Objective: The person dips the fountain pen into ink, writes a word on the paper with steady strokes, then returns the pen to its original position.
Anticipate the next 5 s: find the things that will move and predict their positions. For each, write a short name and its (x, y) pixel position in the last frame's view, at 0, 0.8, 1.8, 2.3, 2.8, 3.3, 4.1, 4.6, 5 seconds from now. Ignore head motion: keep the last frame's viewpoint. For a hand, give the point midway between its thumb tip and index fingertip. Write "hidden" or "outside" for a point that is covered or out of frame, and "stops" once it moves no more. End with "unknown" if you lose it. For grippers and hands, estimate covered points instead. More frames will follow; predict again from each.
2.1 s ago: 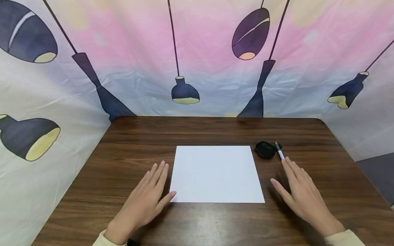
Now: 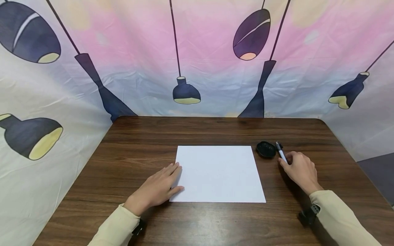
right hand: (279, 159) (280, 159) (284, 159) (284, 158) (282, 156) (282, 154) stops

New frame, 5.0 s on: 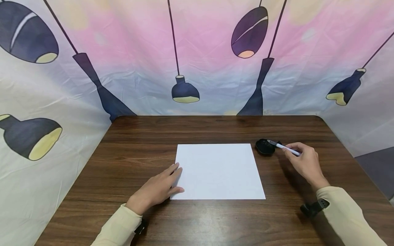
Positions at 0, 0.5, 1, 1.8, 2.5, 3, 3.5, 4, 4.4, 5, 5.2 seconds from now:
white fountain pen: (284, 148) (284, 148) (283, 148) (281, 148) (280, 147) (280, 147) (280, 149) (283, 146) (282, 142) (266, 139) (260, 139)
right hand: (282, 149) (281, 148) (280, 148) (277, 148) (276, 148) (275, 148) (275, 149) (278, 147) (277, 143) (261, 139) (254, 140)

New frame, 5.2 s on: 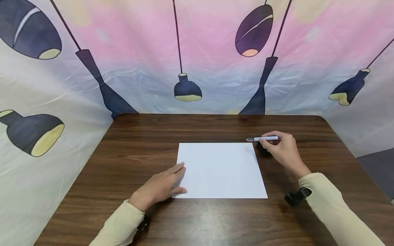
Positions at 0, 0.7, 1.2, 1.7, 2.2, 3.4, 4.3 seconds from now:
white fountain pen: (262, 139) (235, 143) (226, 144) (212, 146) (203, 148) (199, 150) (201, 151)
right hand: (257, 139) (231, 144) (220, 146) (206, 148) (197, 149) (193, 152) (195, 152)

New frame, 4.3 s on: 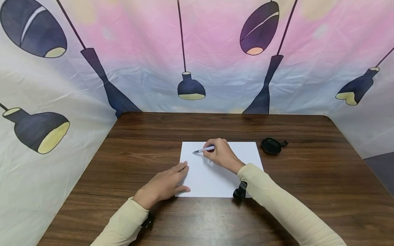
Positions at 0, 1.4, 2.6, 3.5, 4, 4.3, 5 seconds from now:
white fountain pen: (204, 150) (210, 150) (216, 150) (220, 150) (223, 150) (224, 149) (228, 150)
right hand: (198, 151) (204, 151) (210, 151) (215, 152) (217, 152) (219, 152) (223, 151)

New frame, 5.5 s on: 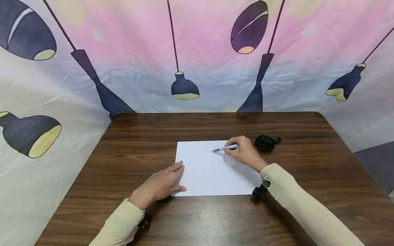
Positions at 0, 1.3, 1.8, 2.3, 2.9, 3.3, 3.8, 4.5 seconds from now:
white fountain pen: (225, 148) (232, 148) (235, 148) (238, 148) (240, 149) (243, 148) (245, 148) (250, 148)
right hand: (220, 150) (228, 150) (231, 150) (234, 150) (237, 150) (239, 149) (241, 149) (246, 149)

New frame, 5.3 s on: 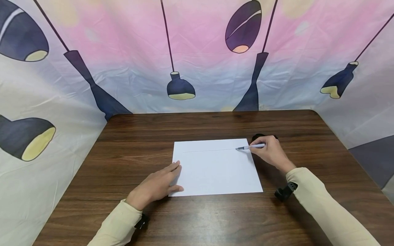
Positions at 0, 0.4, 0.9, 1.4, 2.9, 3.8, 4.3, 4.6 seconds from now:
white fountain pen: (251, 147) (253, 147) (254, 145) (248, 141) (221, 141) (220, 144) stops
right hand: (246, 148) (249, 148) (249, 146) (242, 142) (215, 142) (214, 145) stops

